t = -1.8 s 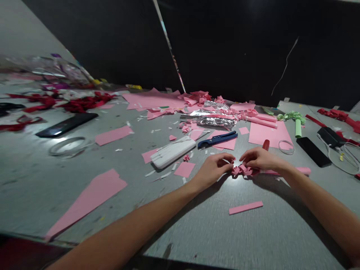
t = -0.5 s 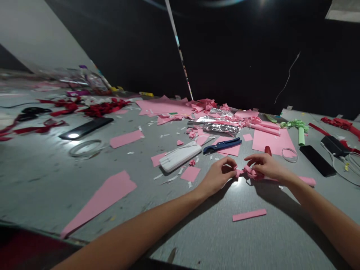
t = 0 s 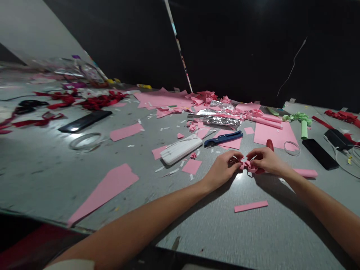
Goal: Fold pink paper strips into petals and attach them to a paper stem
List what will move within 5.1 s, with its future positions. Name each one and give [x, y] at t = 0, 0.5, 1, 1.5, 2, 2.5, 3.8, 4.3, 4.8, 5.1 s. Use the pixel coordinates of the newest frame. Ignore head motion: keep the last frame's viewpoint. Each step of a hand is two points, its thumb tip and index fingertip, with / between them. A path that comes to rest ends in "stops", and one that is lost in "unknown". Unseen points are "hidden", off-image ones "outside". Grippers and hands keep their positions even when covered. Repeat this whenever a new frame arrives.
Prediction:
left hand: [242, 164]/[244, 160] [241, 166]/[250, 163] [244, 162]/[247, 159] [246, 157]/[248, 156] [243, 156]/[251, 157] [246, 155]/[250, 157] [246, 162]/[248, 155] [246, 162]/[249, 155] [247, 160]/[252, 155] [246, 156]/[251, 148]
right hand: [251, 163]/[245, 161] [250, 163]/[246, 160] [252, 160]/[244, 152] [250, 153]/[252, 152] [250, 154]/[247, 156] [248, 158]/[248, 154] [246, 158]/[250, 155] [246, 157]/[247, 156] stops

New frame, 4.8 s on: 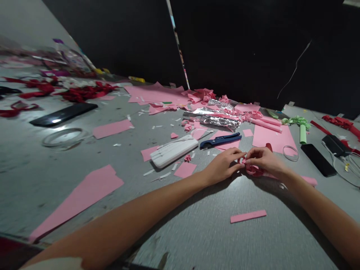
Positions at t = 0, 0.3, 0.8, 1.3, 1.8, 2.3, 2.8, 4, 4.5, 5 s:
narrow pink paper strip: [248, 216] [248, 216] [248, 216] [248, 216] [248, 216] [248, 216] [248, 216] [245, 203] [248, 207] [248, 207]
thin white tape roll: [291, 152] [291, 152] [291, 152] [291, 152] [291, 152] [291, 152] [291, 152] [291, 152] [290, 159] [314, 87]
left hand: [245, 165]/[251, 160] [245, 161]/[250, 153] [242, 167]/[240, 160] [241, 167]/[242, 160] [244, 166]/[242, 161] [242, 165]/[243, 157] [241, 203]/[239, 196] [235, 206]/[230, 201] [238, 178]/[236, 181] [301, 102]/[282, 108]
right hand: [243, 163]/[246, 160] [244, 160]/[243, 161] [256, 160]/[254, 164] [251, 164]/[246, 160] [246, 165]/[242, 167] [249, 163]/[244, 161] [260, 215]/[254, 208] [283, 161]/[277, 158] [294, 149]/[293, 152] [333, 113]/[311, 112]

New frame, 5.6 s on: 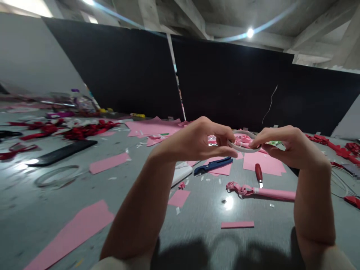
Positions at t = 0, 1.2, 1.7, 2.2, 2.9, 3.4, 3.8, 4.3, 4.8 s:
thin white tape roll: [243, 141] [238, 144] [239, 140] [239, 137] [238, 135] [238, 138] [236, 138] [236, 136] [226, 124]
left hand: [240, 153]/[234, 150] [241, 155]/[224, 150] [242, 153]/[225, 148] [240, 149]/[223, 145] [242, 146]/[225, 145] [244, 151]/[227, 146] [244, 148]/[226, 145] [243, 148]/[225, 144] [237, 137]/[224, 139]
right hand: [261, 147]/[247, 149] [249, 157]/[245, 163] [247, 153]/[247, 161] [251, 150]/[244, 156] [254, 147]/[240, 155] [255, 147]/[244, 157] [252, 149]/[242, 154] [249, 147]/[241, 154] [245, 141]/[235, 144]

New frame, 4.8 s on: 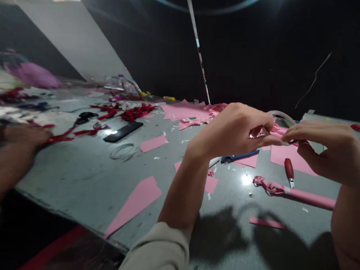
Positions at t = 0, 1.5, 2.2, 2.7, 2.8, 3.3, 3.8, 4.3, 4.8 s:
thin white tape roll: [280, 127] [299, 135] [270, 133] [267, 135] [272, 136] [280, 136] [290, 129] [291, 120] [300, 108]
left hand: [287, 141]/[265, 139] [320, 154]/[291, 137] [275, 149]/[263, 139] [271, 147]/[257, 142] [277, 145]/[260, 143] [279, 138]/[267, 140] [292, 128]/[291, 126] [283, 128]/[286, 134] [298, 117]/[292, 125]
right hand: [294, 144]/[280, 147] [312, 152]/[298, 156] [279, 149]/[271, 148] unknown

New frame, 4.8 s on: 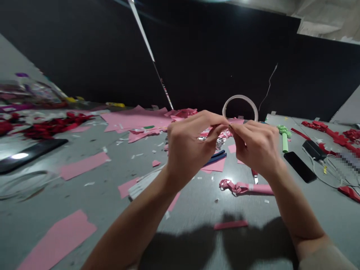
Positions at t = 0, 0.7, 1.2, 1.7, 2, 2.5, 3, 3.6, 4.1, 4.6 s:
narrow pink paper strip: [231, 224] [231, 224] [231, 221] [230, 219] [234, 220] [235, 206] [235, 209] [232, 207] [230, 207] [228, 205]
thin white tape roll: [240, 113] [272, 170] [264, 174] stops
left hand: [230, 122]/[231, 129] [224, 199]/[231, 196] [228, 220]/[233, 220] [227, 220]/[235, 218] [226, 229]/[234, 230] [227, 223]/[236, 218] [228, 225]/[233, 223] [227, 223]/[233, 220] [222, 212]/[227, 212] [223, 207]/[228, 208]
right hand: [236, 129]/[231, 137] [271, 165]/[270, 169] [236, 216]/[236, 214] [237, 215]/[236, 221] [242, 204]/[245, 212] [241, 204]/[245, 211] [240, 203]/[244, 210] [241, 202]/[238, 204] [242, 202]/[239, 200] [243, 204]/[245, 210]

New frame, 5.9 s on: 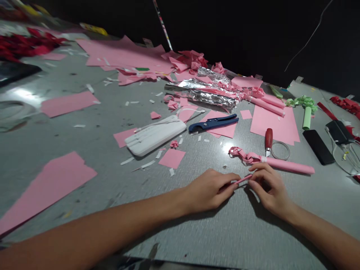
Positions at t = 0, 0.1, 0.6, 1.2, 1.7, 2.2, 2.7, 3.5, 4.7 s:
right hand: [251, 181]/[250, 184] [251, 181]/[250, 184] [250, 181]/[250, 184] [251, 182]/[251, 186] [251, 180]/[251, 185] [252, 183]/[251, 188] [251, 182]/[252, 188] [251, 180]/[250, 184] [250, 180]/[252, 176]

